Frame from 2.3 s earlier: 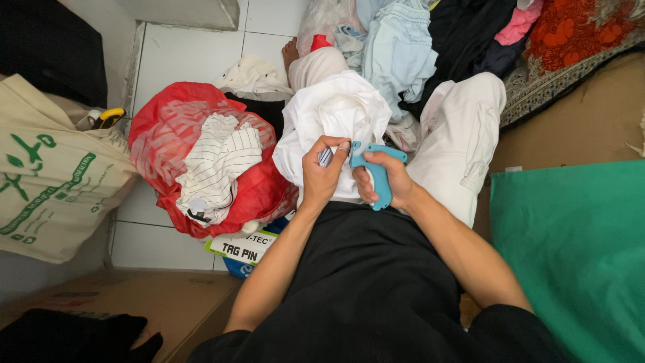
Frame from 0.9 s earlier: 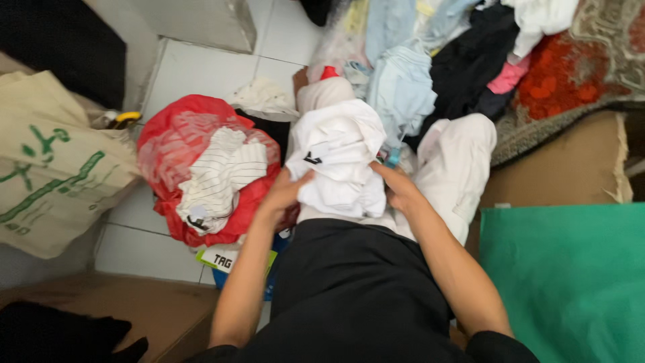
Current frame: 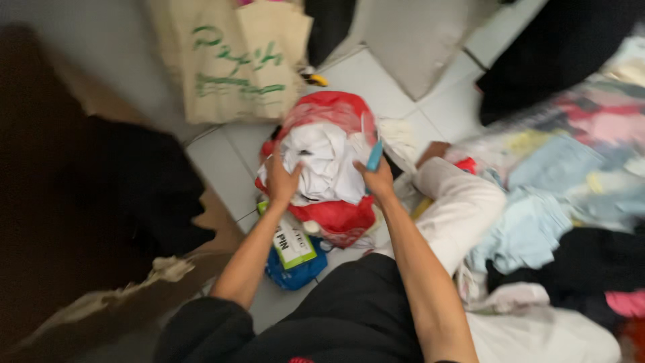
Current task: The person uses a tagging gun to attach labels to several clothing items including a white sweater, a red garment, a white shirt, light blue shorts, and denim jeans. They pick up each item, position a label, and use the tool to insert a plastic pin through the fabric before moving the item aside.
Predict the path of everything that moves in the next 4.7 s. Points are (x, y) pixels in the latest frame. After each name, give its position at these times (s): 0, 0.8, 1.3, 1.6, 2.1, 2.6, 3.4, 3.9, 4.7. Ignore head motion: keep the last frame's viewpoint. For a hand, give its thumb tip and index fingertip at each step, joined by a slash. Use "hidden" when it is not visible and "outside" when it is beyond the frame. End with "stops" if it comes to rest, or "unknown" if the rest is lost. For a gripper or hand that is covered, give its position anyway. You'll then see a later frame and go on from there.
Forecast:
blue tagging gun: (374, 155) (555, 248) (479, 237) (517, 250) outside outside (576, 339) (519, 290) (530, 326)
white shirt: (322, 161) (335, 168) stops
light blue elastic-waist pants: (524, 230) (524, 230) (524, 230) (527, 225) (567, 241) (488, 306) (485, 320) (469, 311) (479, 326)
stack of white paper labels: hidden hidden hidden hidden hidden (471, 243) (479, 254) (445, 262) (465, 257)
left hand: (300, 165)/(285, 147) (340, 175)/(345, 174) (438, 197)/(435, 199) (434, 201)/(434, 202) (477, 183)/(468, 171) (497, 276)/(518, 264) (502, 282)/(493, 264) (459, 267)/(472, 259) (498, 266)/(503, 249)
right hand: (352, 162)/(366, 154) (549, 229)/(542, 225) (467, 231)/(484, 240) (507, 235)/(509, 240) outside outside/(502, 350) (526, 302)/(523, 307) (486, 270)/(488, 272) (495, 289)/(512, 289)

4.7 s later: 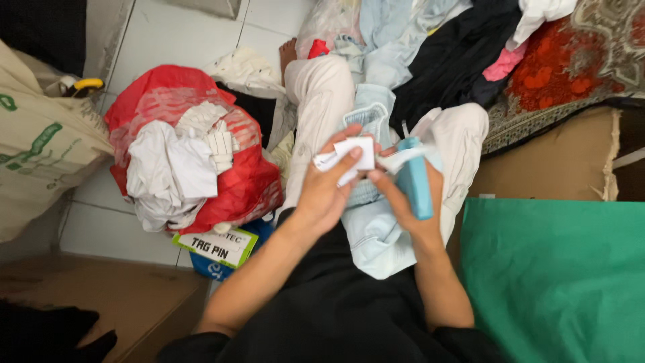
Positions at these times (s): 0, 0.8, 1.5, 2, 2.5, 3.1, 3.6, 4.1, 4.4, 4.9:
blue tagging gun: (413, 179) (413, 203) (407, 176) (408, 173) (415, 176) (458, 182) (497, 265) (395, 179) (402, 177) (462, 190)
light blue elastic-waist pants: (377, 212) (377, 212) (377, 212) (377, 212) (377, 212) (375, 191) (347, 116) (334, 109) (341, 101) (343, 169)
stack of white paper labels: (331, 161) (341, 172) (328, 168) (334, 173) (345, 180) (349, 130) (349, 123) (349, 116) (356, 137) (339, 137)
white paper label: (358, 153) (383, 170) (368, 147) (369, 152) (410, 156) (454, 161) (567, 247) (374, 153) (377, 155) (383, 155)
left hand: (358, 149)/(357, 125) (362, 160)/(372, 157) (358, 152)/(356, 143) (362, 155)/(363, 147) (382, 173)/(387, 165) (355, 135)/(357, 127) (368, 96)/(374, 68) (360, 126)/(355, 127) (367, 152)/(364, 146) (361, 115)/(362, 102)
right hand: (370, 171)/(383, 159) (396, 161)/(398, 175) (387, 181)/(374, 176) (385, 177)/(370, 171) (405, 186)/(390, 146) (472, 185)/(452, 150) (555, 283)/(548, 239) (390, 176)/(366, 144) (400, 178)/(385, 137) (464, 191)/(437, 161)

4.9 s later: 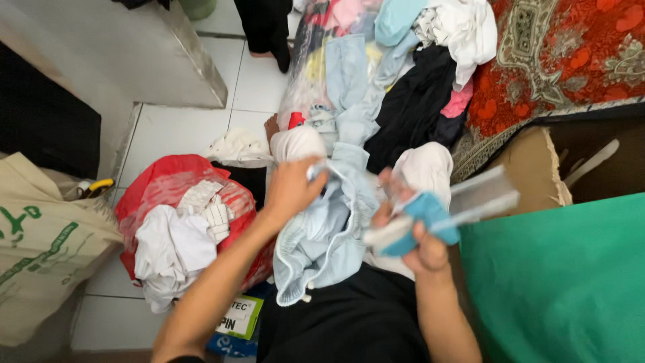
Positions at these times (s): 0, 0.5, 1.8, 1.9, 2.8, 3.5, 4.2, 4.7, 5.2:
blue tagging gun: (418, 222) (378, 221) (373, 235) (375, 235) (374, 243) (380, 238) (380, 238) (380, 238) (368, 240)
light blue elastic-waist pants: (322, 222) (320, 228) (322, 215) (322, 215) (329, 214) stops
stack of white paper labels: (310, 195) (298, 197) (311, 220) (312, 220) (322, 228) (331, 221) (330, 219) (328, 220) (312, 233)
white paper label: (349, 203) (354, 202) (352, 231) (355, 232) (352, 238) (360, 233) (358, 229) (358, 230) (341, 229)
left hand: (326, 174)/(326, 163) (324, 205)/(328, 207) (359, 231)/(357, 216) (360, 233)/(357, 218) (359, 243)/(350, 238) (370, 233)/(363, 232) (366, 227)/(359, 227) (360, 226)/(354, 228) (351, 231)/(349, 222)
right hand: (420, 223)/(392, 201) (369, 221)/(344, 200) (374, 233)/(350, 227) (373, 234)/(350, 230) (369, 245)/(359, 256) (370, 237)/(353, 245) (369, 230)/(363, 248) (369, 230)/(363, 245) (358, 232)/(352, 250)

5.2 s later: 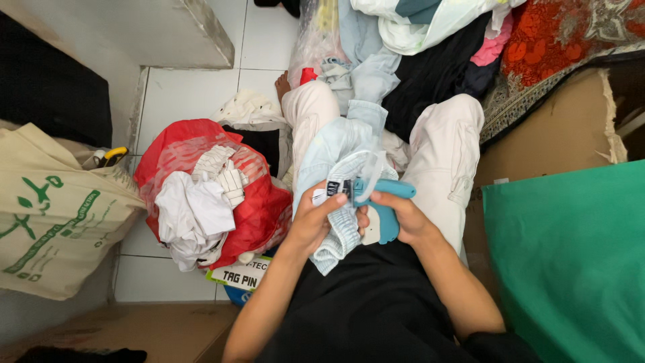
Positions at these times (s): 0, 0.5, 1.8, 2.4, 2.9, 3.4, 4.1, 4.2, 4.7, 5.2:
blue tagging gun: (381, 202) (420, 164) (193, 206) (265, 120) (382, 133) (368, 120) (374, 74) (385, 58) (509, 8) (371, 135)
light blue elastic-waist pants: (341, 171) (329, 184) (214, 198) (217, 192) (216, 180) (200, 179) (191, 195) stops
light denim jeans: (365, 52) (365, 52) (365, 52) (365, 52) (365, 52) (365, 52) (357, 35) (353, 30) (329, 92) (308, 146)
stack of white paper labels: (319, 197) hidden hidden hidden hidden hidden (220, 178) (243, 157) (216, 148) (248, 209)
white paper label: (352, 192) (289, 167) hidden hidden hidden hidden hidden hidden hidden hidden
left hand: (361, 194)/(360, 184) (252, 173)/(265, 180) (236, 253)/(253, 249) (271, 154)/(281, 167) (231, 173)/(223, 169) (171, 203)/(170, 199) (233, 167)/(226, 162) (260, 148)/(245, 137) (226, 124)/(239, 140) (261, 208)/(258, 198)
right hand: (371, 193)/(364, 213) (405, 156)/(401, 155) (187, 218)/(182, 198) (233, 129)/(237, 123) (368, 128)/(374, 127) (345, 109)/(356, 112) (376, 62)/(362, 62) (386, 48)/(371, 47) outside (349, 151)/(351, 144)

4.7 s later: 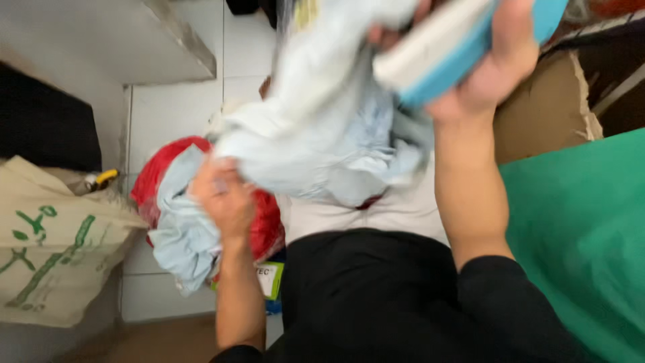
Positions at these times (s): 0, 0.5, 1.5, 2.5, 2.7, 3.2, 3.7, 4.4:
blue tagging gun: (469, 45) (362, 157) (365, 148) (416, 133) (378, 157) (384, 179) (350, 214) (344, 217)
light denim jeans: (322, 126) (305, 174) (301, 187) (314, 186) (307, 184) (285, 186) stops
stack of white paper labels: (221, 187) (250, 239) (224, 206) (242, 211) (264, 216) (244, 236) (283, 224) (289, 224)
left hand: (228, 163)/(241, 176) (262, 236)/(259, 227) (239, 193)/(213, 187) (257, 198)/(259, 195) (284, 209)/(275, 205) (249, 229)/(246, 210) (302, 214)/(293, 194) (299, 204)/(300, 193)
right hand: (506, 6)/outside (344, 173)/(344, 166) (346, 159)/(355, 155) (389, 141)/(397, 134) (367, 171)/(375, 161) (361, 182)/(361, 179) (333, 228)/(330, 230) (322, 231)/(325, 240)

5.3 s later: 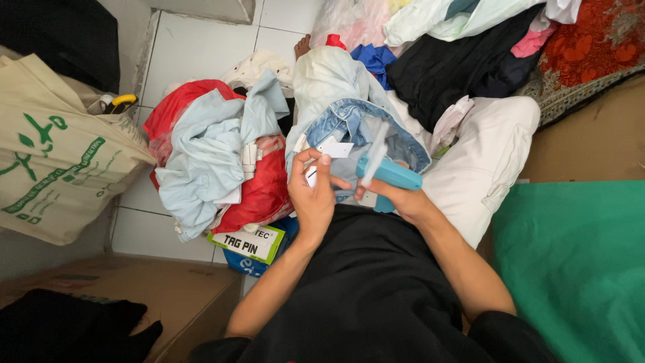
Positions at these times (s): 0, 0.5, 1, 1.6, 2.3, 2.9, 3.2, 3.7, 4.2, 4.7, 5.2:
blue tagging gun: (387, 177) (394, 174) (409, 172) (382, 181) (378, 182) (380, 184) (376, 184) (377, 185) (379, 187) (381, 189) (385, 189)
light denim jeans: (348, 121) (348, 121) (348, 121) (354, 123) (360, 118) (354, 118) (360, 117) (364, 117) (370, 116) (361, 116) (353, 117)
stack of white paper labels: (311, 176) (336, 188) (298, 183) (280, 179) (320, 198) (327, 202) (307, 185) (304, 183) (334, 205) (326, 191) (327, 190)
white paper label: (337, 149) (364, 164) (390, 154) (357, 168) (352, 165) (356, 163) (352, 161) (350, 163) (360, 165) stops
left hand: (323, 158)/(323, 158) (357, 176)/(356, 171) (319, 176)/(311, 162) (307, 169)/(301, 160) (351, 179)/(351, 178) (353, 182)/(352, 182) (327, 166)/(324, 165) (334, 164)/(328, 158) (357, 181)/(360, 183) (356, 182)/(342, 173) (359, 181)/(345, 172)
right hand: (361, 183)/(359, 188) (377, 179)/(367, 185) (400, 179)/(385, 184) (369, 189)/(357, 192) (362, 190)/(354, 195) (368, 192)/(357, 197) (362, 190)/(352, 196) (361, 189)/(350, 196) (366, 192)/(353, 196) (368, 193)/(362, 200) (370, 190)/(366, 205)

